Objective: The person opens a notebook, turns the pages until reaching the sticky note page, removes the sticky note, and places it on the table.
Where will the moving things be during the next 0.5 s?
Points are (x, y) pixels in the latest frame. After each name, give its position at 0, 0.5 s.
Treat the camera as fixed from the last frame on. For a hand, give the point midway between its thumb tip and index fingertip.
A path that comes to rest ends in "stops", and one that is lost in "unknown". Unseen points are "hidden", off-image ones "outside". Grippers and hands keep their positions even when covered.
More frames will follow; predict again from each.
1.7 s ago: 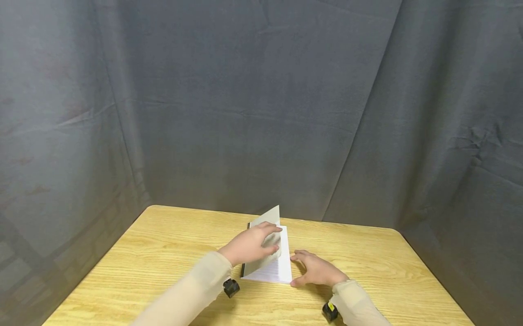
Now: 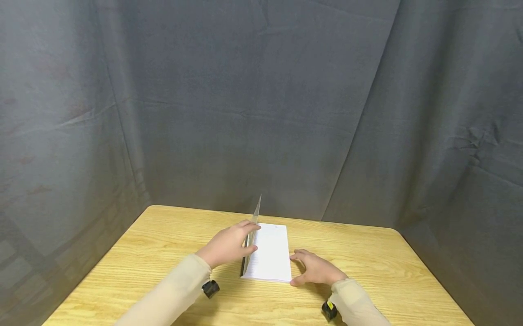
left hand: (261, 240) (243, 237)

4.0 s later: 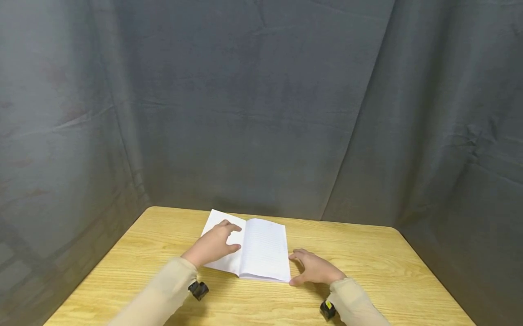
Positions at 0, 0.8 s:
left hand: (242, 242) (275, 270)

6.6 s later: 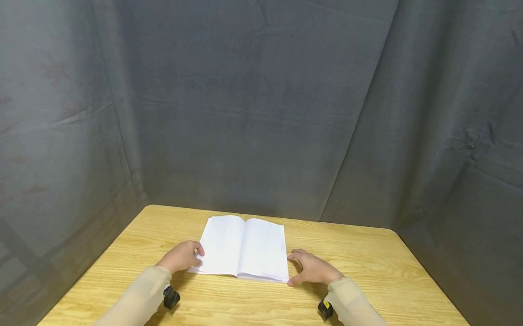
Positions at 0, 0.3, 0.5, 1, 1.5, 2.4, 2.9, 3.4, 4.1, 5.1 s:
left hand: (202, 264) (201, 265) (200, 265) (200, 263) (220, 249) (273, 270) (273, 279) (273, 282) (274, 267) (270, 256)

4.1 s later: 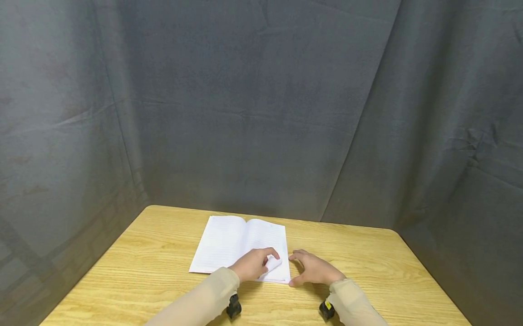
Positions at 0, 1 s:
left hand: (275, 268) (272, 257)

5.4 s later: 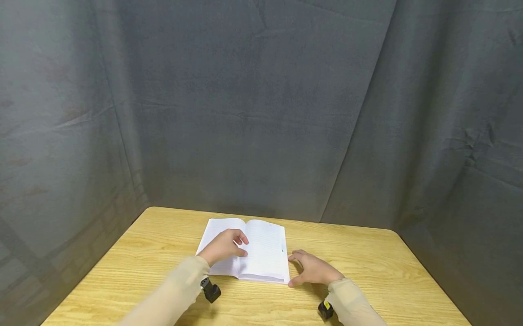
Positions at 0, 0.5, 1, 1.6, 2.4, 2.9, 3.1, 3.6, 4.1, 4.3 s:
left hand: (248, 253) (273, 269) (275, 283) (275, 282) (274, 276) (275, 270) (274, 273) (273, 271) (265, 256) (259, 250)

